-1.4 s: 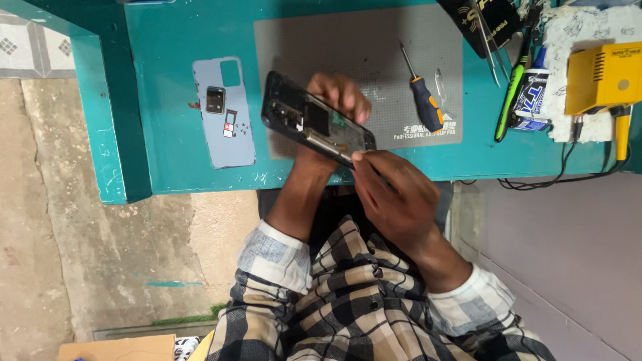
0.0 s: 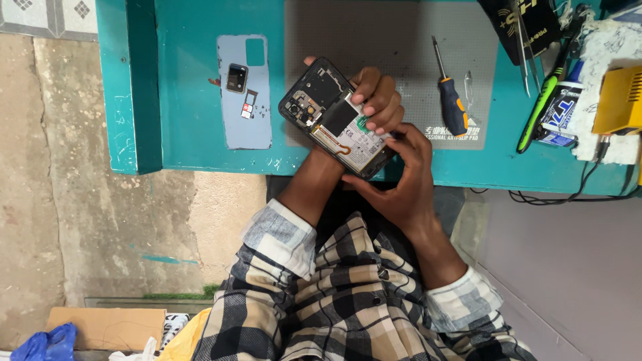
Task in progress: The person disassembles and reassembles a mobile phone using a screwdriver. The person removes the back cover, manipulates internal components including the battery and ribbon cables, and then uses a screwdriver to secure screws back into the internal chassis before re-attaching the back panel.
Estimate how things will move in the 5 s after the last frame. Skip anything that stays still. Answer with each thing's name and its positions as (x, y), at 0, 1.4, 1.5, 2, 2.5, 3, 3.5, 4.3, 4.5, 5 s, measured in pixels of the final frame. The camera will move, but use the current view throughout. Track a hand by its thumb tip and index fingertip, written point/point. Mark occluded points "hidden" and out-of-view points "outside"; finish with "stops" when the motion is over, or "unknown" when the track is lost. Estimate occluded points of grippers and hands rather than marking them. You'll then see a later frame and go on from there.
black smartphone without back cover: (337, 118) (346, 117) (346, 117) (342, 116) (337, 116) (332, 116) (332, 116) (322, 116) stops
left hand: (306, 59)/(352, 105) (321, 57)/(363, 99) (326, 60)/(361, 101) (342, 84)/(354, 96) (339, 79)/(346, 97) (318, 60)/(338, 98) (311, 54)/(339, 101) (298, 53)/(331, 101) stops
right hand: (348, 178)/(393, 140) (355, 172)/(406, 144) (354, 173)/(405, 145) (348, 182)/(396, 146) (350, 186)/(405, 140) (356, 188)/(399, 132) (355, 185)/(397, 133) (385, 144)/(390, 132) (383, 137)/(387, 130) (379, 132)/(390, 123)

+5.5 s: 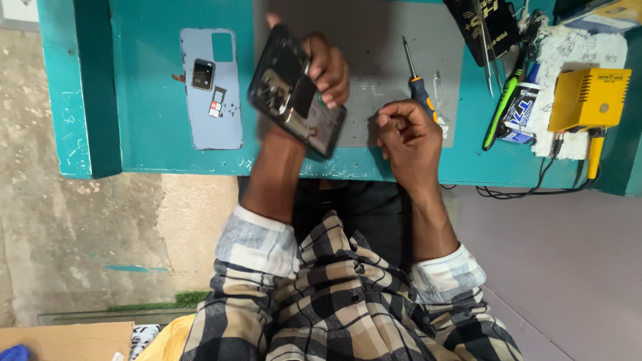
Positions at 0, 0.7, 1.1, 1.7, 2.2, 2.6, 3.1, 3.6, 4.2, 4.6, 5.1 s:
black smartphone without back cover: (298, 92) (330, 45) (320, 41) (296, 48) (302, 50) (308, 53) (334, 57) (353, 59) (349, 60) (326, 58) (125, 70)
left hand: (266, 21)/(311, 75) outside outside/(319, 12) (299, 6)/(316, 29) (315, 7)/(320, 35) (318, 10)/(327, 36) outside/(356, 40) outside/(363, 48) outside/(366, 45) outside/(342, 41) (97, 35)/(150, 57)
right hand: (380, 118)/(381, 115) (383, 117)/(386, 114) (384, 117)/(386, 114) (326, 149)/(362, 85) (349, 112)/(357, 91) (351, 107)/(354, 95) (350, 107)/(354, 97) (350, 108)/(358, 96) (352, 110)/(362, 100) (351, 111)/(356, 102) (269, 99)/(267, 99)

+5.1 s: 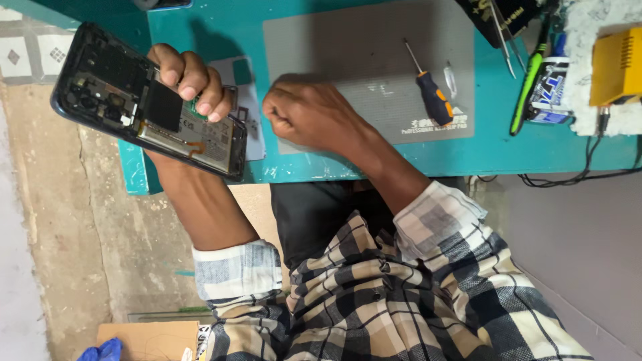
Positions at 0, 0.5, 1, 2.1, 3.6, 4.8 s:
black smartphone without back cover: (152, 104) (149, 105) (165, 102) (309, 79) (330, 65) (330, 65)
left hand: (130, 80)/(171, 91) (130, 85)/(169, 92) (150, 79)/(185, 85) (304, 43)/(322, 62) (261, 51)/(332, 22) (269, 47)/(338, 24)
right hand: (279, 113)/(277, 113) (259, 120)/(260, 119) (269, 99)/(264, 97) (359, 140)/(372, 108) (345, 137)/(388, 86) (344, 138)/(384, 87)

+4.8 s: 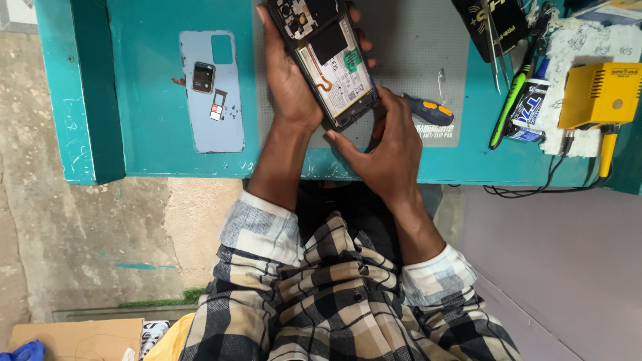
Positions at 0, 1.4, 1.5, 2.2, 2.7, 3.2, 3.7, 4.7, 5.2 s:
black smartphone without back cover: (325, 54) (331, 55) (333, 57) (349, 69) (358, 73) (362, 76) (369, 81) stops
left hand: (257, 23)/(339, 10) (261, 22)/(350, 2) (265, 21)/(356, 6) (304, 46)/(377, 29) (372, 62)/(387, 44) (378, 69)/(390, 48) (390, 83)/(398, 48) stops
right hand: (330, 135)/(379, 85) (365, 110)/(381, 88) (366, 104)/(381, 86) (372, 107)/(388, 103) (379, 111)/(396, 100) (380, 114)/(398, 98) (387, 85)/(400, 78) (388, 86)/(402, 85) (388, 85)/(403, 79)

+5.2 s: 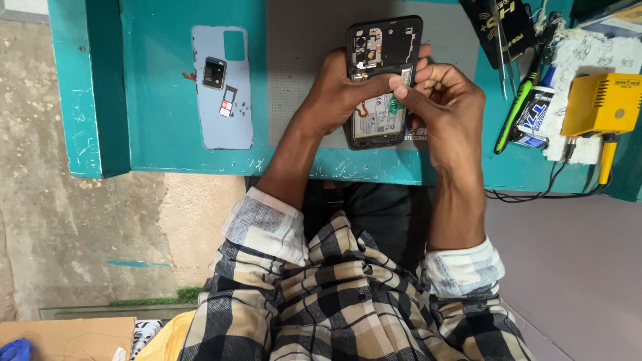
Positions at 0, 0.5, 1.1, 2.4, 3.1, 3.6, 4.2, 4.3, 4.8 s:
black smartphone without back cover: (382, 81) (383, 79) (387, 82) (398, 112) (389, 157) (415, 99) (421, 118) (418, 119) (408, 121)
left hand: (400, 85)/(409, 52) (348, 37)/(407, 33) (347, 41)/(406, 36) (408, 121)/(431, 85) (358, 184)/(405, 63) (407, 123)/(382, 93) (414, 121)/(420, 100) (414, 116)/(421, 100) (393, 101)/(399, 80)
right hand: (398, 87)/(413, 82) (405, 82)/(417, 73) (412, 88)/(422, 77) (419, 93)/(431, 78) (406, 135)/(398, 138) (455, 99)/(446, 76) (451, 84)/(429, 71) (449, 78)/(423, 80) (429, 87)/(414, 65)

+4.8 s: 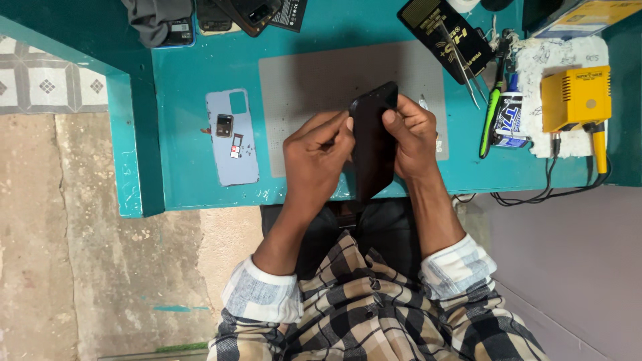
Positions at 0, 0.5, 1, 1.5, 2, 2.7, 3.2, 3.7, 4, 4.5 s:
black smartphone without back cover: (373, 140) (364, 143) (360, 154) (361, 160) (366, 166) (369, 172) (368, 179) (372, 177) stops
left hand: (352, 125)/(355, 109) (334, 120)/(342, 104) (323, 121)/(328, 140) (322, 135)/(327, 138) (333, 170)/(347, 159) (338, 171)/(349, 163) (345, 164)/(347, 171) (342, 153)/(343, 164) (341, 149)/(349, 151) (343, 148)/(350, 148)
right hand: (386, 112)/(374, 99) (372, 118)/(364, 101) (358, 136)/(355, 109) (359, 146)/(354, 119) (369, 165)/(365, 136) (372, 170)/(367, 140) (370, 174)/(364, 142) (368, 166)/(361, 140) (367, 168)/(357, 140) (365, 164)/(355, 140)

